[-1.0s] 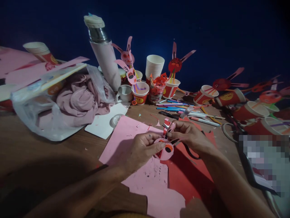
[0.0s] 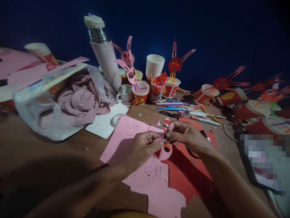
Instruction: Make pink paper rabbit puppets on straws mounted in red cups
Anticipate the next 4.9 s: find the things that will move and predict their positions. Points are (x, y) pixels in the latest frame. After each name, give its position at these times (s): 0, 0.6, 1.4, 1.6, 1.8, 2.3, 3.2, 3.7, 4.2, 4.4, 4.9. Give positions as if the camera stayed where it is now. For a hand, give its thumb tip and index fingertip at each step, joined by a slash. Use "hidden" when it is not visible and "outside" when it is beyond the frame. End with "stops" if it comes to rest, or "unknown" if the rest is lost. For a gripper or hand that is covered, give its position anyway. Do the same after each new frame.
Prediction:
pink paper rabbit head: (165, 151) (161, 143) (158, 140) (159, 142) (160, 142) (157, 141) (156, 141) (155, 141) (155, 141) (156, 142) (158, 143)
pink paper offcut scraps: (168, 125) (180, 119) (174, 124) stops
left hand: (165, 141)/(166, 144) (160, 134)/(158, 139) (160, 132)/(158, 137) (157, 133)/(156, 131) (157, 133)/(157, 131) (159, 131)/(158, 134) (158, 131)/(156, 133) (158, 132)/(156, 134) (158, 131)/(156, 134) (159, 132)/(158, 135) (160, 134)/(160, 138)
right hand: (165, 136)/(169, 135) (179, 114)/(171, 130) (158, 132)/(159, 136) (160, 132)/(163, 136) (160, 132)/(162, 136) (159, 133)/(161, 137) (159, 132)/(164, 138) (159, 133)/(164, 138) (158, 133)/(162, 137) stops

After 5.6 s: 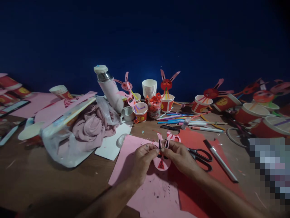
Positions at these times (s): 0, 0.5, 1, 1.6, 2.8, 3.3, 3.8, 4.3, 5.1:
pink paper rabbit head: (162, 161) (160, 158) (163, 161) (162, 161) (163, 157) (165, 155) (165, 152) (168, 153) (160, 146)
left hand: (160, 149)/(161, 151) (158, 148)/(159, 151) (160, 149)/(161, 153) (158, 150)/(161, 153) (160, 148)/(160, 150) (159, 148)/(160, 152) (160, 148)/(157, 151) (163, 152)/(161, 158) (157, 145)/(152, 145)
right hand: (160, 149)/(161, 152) (159, 147)/(161, 150) (160, 148)/(160, 152) (158, 149)/(159, 152) (166, 150)/(169, 154) (168, 148)/(170, 152) (171, 153)/(174, 158) (175, 154)/(177, 160) (177, 151)/(175, 154)

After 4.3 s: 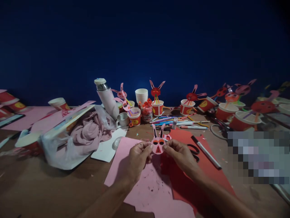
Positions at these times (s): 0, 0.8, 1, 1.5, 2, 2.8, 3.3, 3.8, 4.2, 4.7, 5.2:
pink paper rabbit head: (158, 145) (152, 142) (153, 141) (157, 146) (154, 143) (128, 126) (132, 135) (128, 132) (128, 132) (127, 131) (125, 131)
black-handled scissors: (192, 150) (192, 150) (192, 150) (192, 150) (192, 150) (192, 150) (174, 145) (183, 143) (193, 146) (194, 147) (203, 150)
left hand: (153, 144)/(153, 150) (148, 140)/(145, 142) (149, 141)/(146, 143) (154, 144)/(153, 147) (153, 144)/(150, 146) (128, 129)/(125, 130) (130, 136)/(129, 137) (125, 132)/(125, 135) (127, 133)/(126, 135) (125, 133)/(124, 135) (124, 133)/(122, 134)
right hand: (164, 145)/(167, 151) (166, 143)/(165, 148) (165, 145)/(166, 153) (162, 148)/(166, 158) (165, 145)/(167, 156) (176, 133)/(176, 138) (169, 144)/(171, 148) (182, 141)/(178, 143) (197, 147)/(188, 146) (192, 146)/(187, 144) (149, 214)/(148, 182)

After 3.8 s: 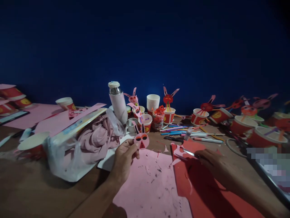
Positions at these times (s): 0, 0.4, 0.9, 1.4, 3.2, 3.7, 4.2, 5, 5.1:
pink paper rabbit head: (142, 141) (143, 142) (141, 141) (140, 141) (156, 158) (156, 160) (149, 158) (136, 146) (135, 145)
black-handled scissors: (200, 157) (212, 163) (213, 165) (221, 168) stops
left hand: (140, 141)/(138, 144) (141, 143)/(139, 145) (140, 143)/(137, 145) (139, 143)/(137, 144) (151, 158)/(149, 157) (154, 159)/(152, 161) (148, 159)/(145, 161) (134, 148)/(131, 151) (134, 147)/(131, 149)
right hand: (200, 157)/(194, 158) (218, 165)/(205, 162) (212, 163)/(204, 159) outside/(165, 206) (174, 203)/(172, 204) (164, 147)/(164, 146) (163, 142)/(164, 144) (149, 141)/(149, 141) (149, 141)/(150, 142)

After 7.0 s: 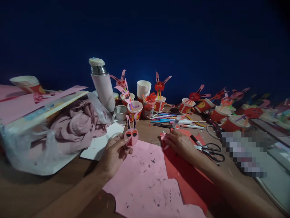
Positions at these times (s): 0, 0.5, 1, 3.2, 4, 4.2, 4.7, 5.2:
pink paper rabbit head: (131, 137) (132, 137) (132, 138) (134, 140) (136, 140) stops
pink paper offcut scraps: (164, 139) (161, 133) (157, 131) (157, 131) (171, 145) (182, 142) (179, 153) (169, 147)
left hand: (132, 139)/(126, 141) (132, 138)/(127, 142) (132, 139)/(128, 141) (134, 140)/(129, 142) (136, 141)/(131, 145) (137, 142)/(130, 145) (138, 142)/(133, 144) (137, 142)/(130, 145)
right hand: (166, 139)/(166, 139) (162, 127)/(161, 129) (161, 130)/(160, 131) (158, 127)/(158, 129) (174, 143)/(173, 147) (181, 139)/(181, 144) (180, 151)/(179, 154) (171, 146)/(172, 152)

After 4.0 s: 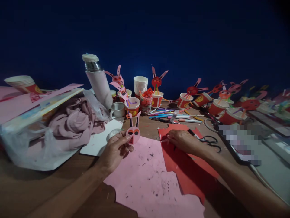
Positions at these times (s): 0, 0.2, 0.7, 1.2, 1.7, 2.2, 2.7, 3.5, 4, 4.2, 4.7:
pink paper rabbit head: (133, 135) (133, 135) (133, 136) (133, 136) (133, 136) (134, 136) (134, 136) (140, 142) (142, 152) (141, 155) (140, 158)
pink paper offcut scraps: (168, 139) (178, 135) (176, 146) (166, 140) (173, 144) (173, 143) (171, 139) (167, 140) (166, 144) (166, 146) (161, 154)
left hand: (133, 136)/(127, 140) (134, 137)/(127, 140) (134, 137)/(130, 139) (134, 137)/(127, 140) (133, 137)/(129, 139) (134, 137)/(129, 139) (135, 137)/(130, 139) (137, 139)/(136, 141) (141, 149)/(142, 143) (140, 151)/(142, 147) (150, 155)/(150, 158)
right hand: (171, 137)/(171, 141) (178, 133)/(178, 138) (177, 144)/(176, 148) (168, 140)/(170, 146) (175, 146)/(174, 147) (178, 146)/(178, 150) (174, 140)/(173, 143) (164, 142)/(166, 146) (162, 149)/(165, 153) (160, 151)/(162, 154) (160, 159)/(162, 164)

